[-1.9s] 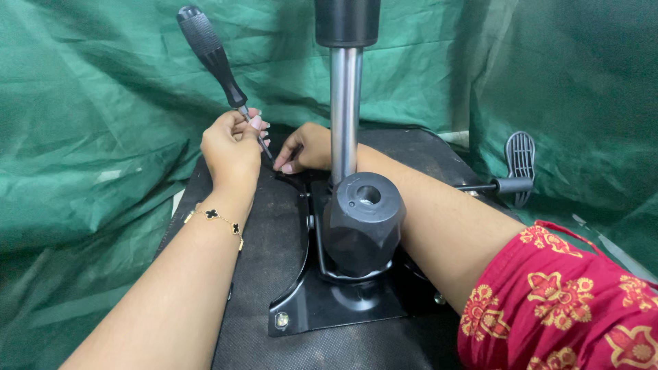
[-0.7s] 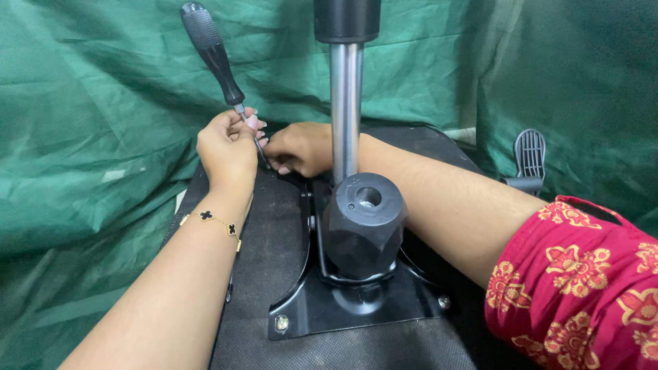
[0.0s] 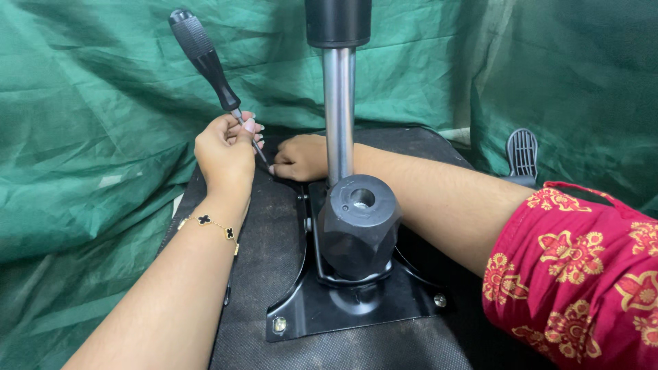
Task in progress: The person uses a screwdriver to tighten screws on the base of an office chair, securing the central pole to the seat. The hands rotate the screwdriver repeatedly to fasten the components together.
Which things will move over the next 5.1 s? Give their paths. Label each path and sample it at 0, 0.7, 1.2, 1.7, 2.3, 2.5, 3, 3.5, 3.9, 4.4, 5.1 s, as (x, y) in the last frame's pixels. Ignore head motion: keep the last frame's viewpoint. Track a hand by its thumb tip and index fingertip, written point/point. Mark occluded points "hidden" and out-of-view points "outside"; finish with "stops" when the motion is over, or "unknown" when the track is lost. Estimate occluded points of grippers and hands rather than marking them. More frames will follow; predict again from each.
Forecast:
black-handled screwdriver: (223, 91) (220, 92) (214, 94) (218, 91) (236, 91) (244, 86) (222, 87) (231, 85) (229, 84) (234, 82) (229, 85)
left hand: (251, 121)/(250, 116) (249, 121)/(249, 115) (246, 121)/(246, 115) (249, 120)/(248, 114) (264, 120)/(263, 114) (266, 125)/(265, 119) (249, 116)/(250, 110) (256, 120)/(256, 113) (254, 117)/(254, 109) (258, 117)/(258, 111) (255, 112)/(255, 106)
right hand: (273, 173)/(287, 175) (272, 175)/(277, 169) (280, 174)/(279, 167) (269, 176)/(284, 173) (274, 174)/(275, 166) (277, 175)/(282, 169) (278, 175)/(268, 166) (271, 174)/(297, 171) (281, 175)/(273, 164) (267, 169)/(286, 169) (269, 175)/(265, 165)

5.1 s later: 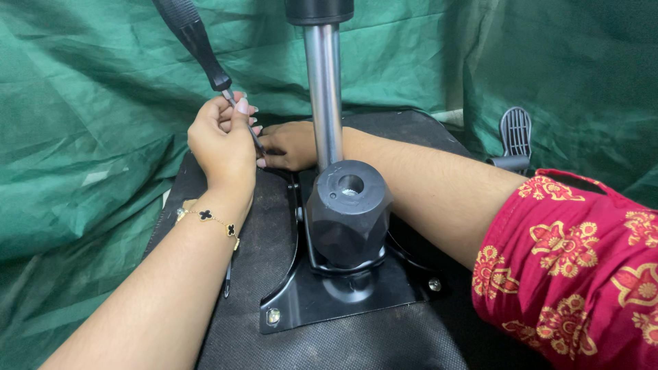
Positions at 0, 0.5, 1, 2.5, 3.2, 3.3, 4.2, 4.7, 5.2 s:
black-handled screwdriver: (215, 73) (217, 74) (209, 74) (221, 83) (212, 92) (212, 94) (223, 83) (220, 87) (243, 87)
left hand: (243, 101)/(243, 95) (245, 97)/(245, 92) (238, 103)/(236, 97) (251, 117)/(248, 113) (241, 124)/(240, 111) (238, 127)/(237, 114) (254, 117)/(249, 108) (247, 110)/(242, 104) (258, 115)/(251, 111)
right hand: (261, 167)/(258, 157) (262, 166)/(280, 157) (271, 166)/(267, 159) (269, 163)/(275, 154) (254, 153)/(251, 152) (256, 148)/(251, 143) (256, 156)/(260, 140) (269, 160)/(260, 148) (264, 162)/(267, 147)

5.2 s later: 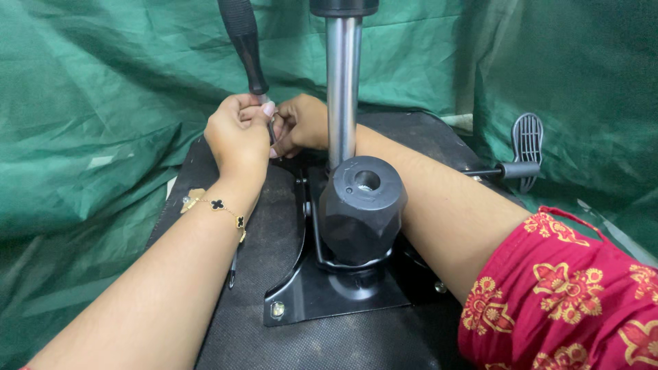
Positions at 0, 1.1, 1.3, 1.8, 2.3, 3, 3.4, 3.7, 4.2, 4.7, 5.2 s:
black-handled screwdriver: (255, 75) (241, 78) (242, 77) (242, 70) (249, 72) (251, 72) (239, 74) (244, 72) (246, 72) (245, 76) (259, 77)

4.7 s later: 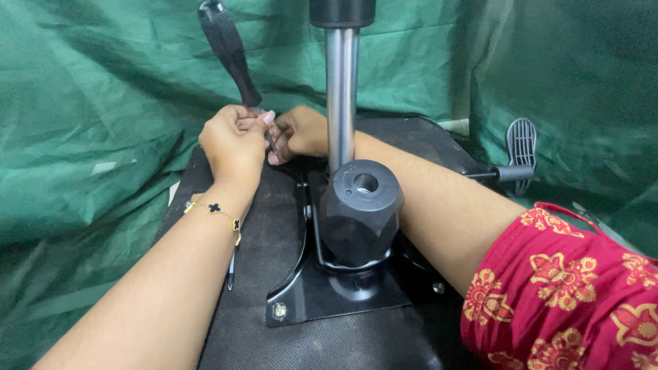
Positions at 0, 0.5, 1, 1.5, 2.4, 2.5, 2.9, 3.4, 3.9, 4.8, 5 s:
black-handled screwdriver: (245, 83) (258, 84) (253, 81) (253, 79) (244, 79) (248, 79) (256, 79) (238, 83) (240, 81) stops
left hand: (268, 115)/(260, 117) (280, 113)/(265, 116) (274, 110)/(261, 109) (274, 109)/(267, 103) (273, 110)/(259, 105) (272, 113)/(262, 108) (272, 111)/(266, 102) (260, 112)/(246, 102) (267, 110)/(251, 102) stops
right hand: (275, 162)/(269, 148) (279, 153)/(263, 139) (273, 158)/(271, 142) (279, 151)/(264, 136) (276, 157)/(274, 145) (275, 158)/(278, 146) (283, 151)/(277, 141) (278, 155)/(270, 143) stops

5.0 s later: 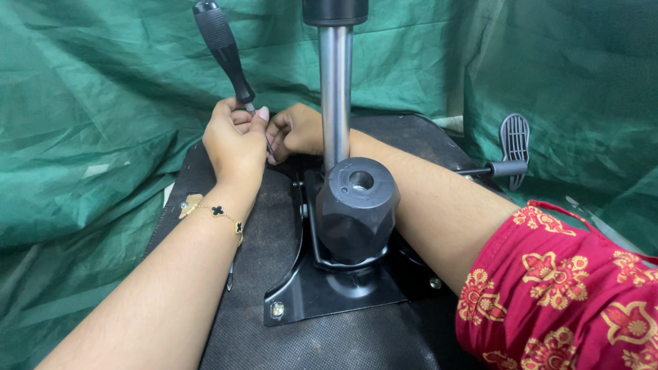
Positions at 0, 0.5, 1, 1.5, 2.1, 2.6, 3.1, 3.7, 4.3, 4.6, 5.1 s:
left hand: (263, 113)/(248, 103) (261, 114)/(251, 105) (270, 114)/(253, 102) (266, 118)/(263, 113) (267, 107)/(245, 89) (262, 91)/(231, 77) (249, 86)/(251, 82) (243, 92)/(255, 86) (234, 67)/(244, 66) (221, 66)/(245, 78) (214, 62)/(244, 82)
right hand: (276, 161)/(266, 147) (273, 164)/(270, 147) (275, 160)/(272, 147) (279, 161)/(269, 149) (263, 142)/(265, 135) (260, 149)/(262, 138) (259, 139)/(258, 128) (258, 143)/(265, 126) (256, 137)/(257, 125) (257, 139)/(264, 131) (260, 149)/(257, 130)

